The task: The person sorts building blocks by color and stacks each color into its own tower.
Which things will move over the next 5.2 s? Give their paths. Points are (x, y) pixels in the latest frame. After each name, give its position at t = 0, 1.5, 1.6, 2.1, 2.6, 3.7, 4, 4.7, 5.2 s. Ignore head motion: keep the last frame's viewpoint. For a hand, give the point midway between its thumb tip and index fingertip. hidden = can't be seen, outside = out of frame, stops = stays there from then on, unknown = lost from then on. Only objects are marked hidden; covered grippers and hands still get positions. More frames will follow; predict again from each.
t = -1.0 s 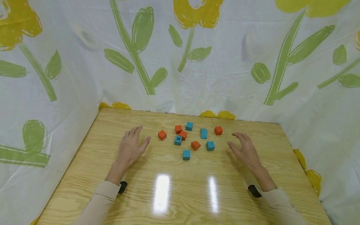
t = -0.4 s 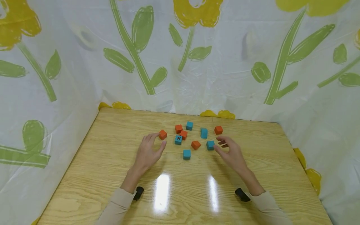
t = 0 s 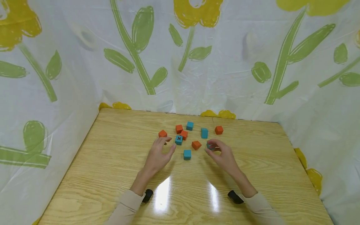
blue cube: (187, 154) (181, 155) (179, 155) (172, 158) (165, 161) (160, 163) stops
blue cube with a black cross: (179, 140) (179, 140) (179, 140) (179, 140) (179, 140) (178, 140) (177, 140) (175, 148) (176, 156)
left hand: (173, 143) (180, 156) (178, 156) (171, 159) (163, 163) (159, 164) stops
right hand: (205, 147) (182, 156) (181, 156) (173, 159) (165, 163) (175, 139) (175, 140) (172, 148) (173, 158)

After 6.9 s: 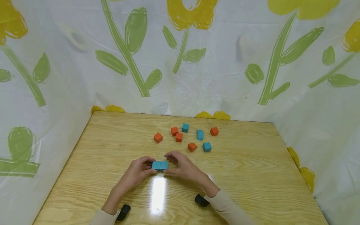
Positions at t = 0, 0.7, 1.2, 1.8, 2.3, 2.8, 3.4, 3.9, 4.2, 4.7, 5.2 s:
blue cube: (207, 147) (207, 147) (207, 147) (207, 147) (205, 150) (196, 153) (180, 156) (168, 161) (163, 163) (157, 163) (155, 163)
right hand: (163, 165) (184, 151) (202, 143) (205, 147) (203, 151) (194, 154) (177, 158) (165, 163) (161, 166) (155, 166) (152, 166)

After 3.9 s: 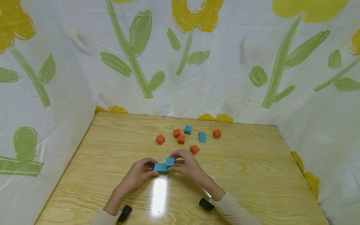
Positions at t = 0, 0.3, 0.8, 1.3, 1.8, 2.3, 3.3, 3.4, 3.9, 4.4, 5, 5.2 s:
blue cube: (170, 162) (166, 165) (159, 165) stops
right hand: (167, 165) (163, 167) (157, 168) (155, 167) (155, 166) (166, 149) (184, 127) (185, 127) (185, 129) (185, 133) (185, 135) (184, 138)

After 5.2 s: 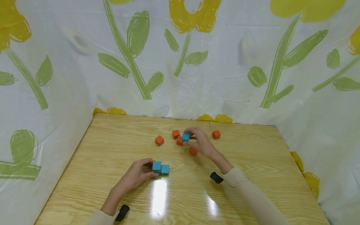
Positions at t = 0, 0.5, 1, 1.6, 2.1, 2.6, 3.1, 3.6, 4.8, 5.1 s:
blue cube: (186, 137) (179, 150) (175, 160) (166, 166) stops
right hand: (183, 139) (176, 151) (171, 162) (163, 169) (161, 170) (168, 159) (183, 146) (193, 136) (199, 137) (198, 136)

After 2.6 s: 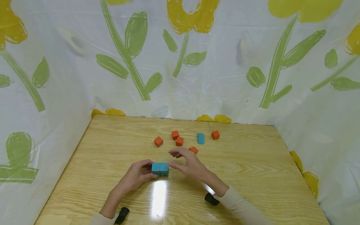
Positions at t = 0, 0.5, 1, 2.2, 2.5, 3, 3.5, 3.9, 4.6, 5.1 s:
blue triangular block: (201, 139) (201, 139) (201, 139) (200, 137) (199, 136) (192, 139) (181, 145) (170, 152) (160, 164) (160, 165)
right hand: (167, 160) (182, 147) (192, 137) (199, 138) (197, 137) (190, 140) (179, 145) (169, 153) (158, 165) (155, 167)

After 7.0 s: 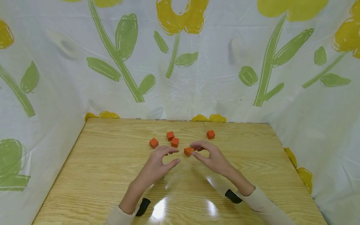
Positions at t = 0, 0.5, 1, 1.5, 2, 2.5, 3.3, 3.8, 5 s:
red cube: (210, 134) (210, 134) (210, 134) (210, 134) (210, 134) (211, 133) (212, 134) (211, 138) (205, 156)
left hand: (178, 158) (194, 154) (202, 147) (205, 141) (207, 137) (208, 134) (210, 136) (209, 139) (205, 158)
right hand: (190, 151) (203, 149) (208, 143) (210, 136) (213, 133) (211, 132) (211, 135) (211, 139) (205, 159)

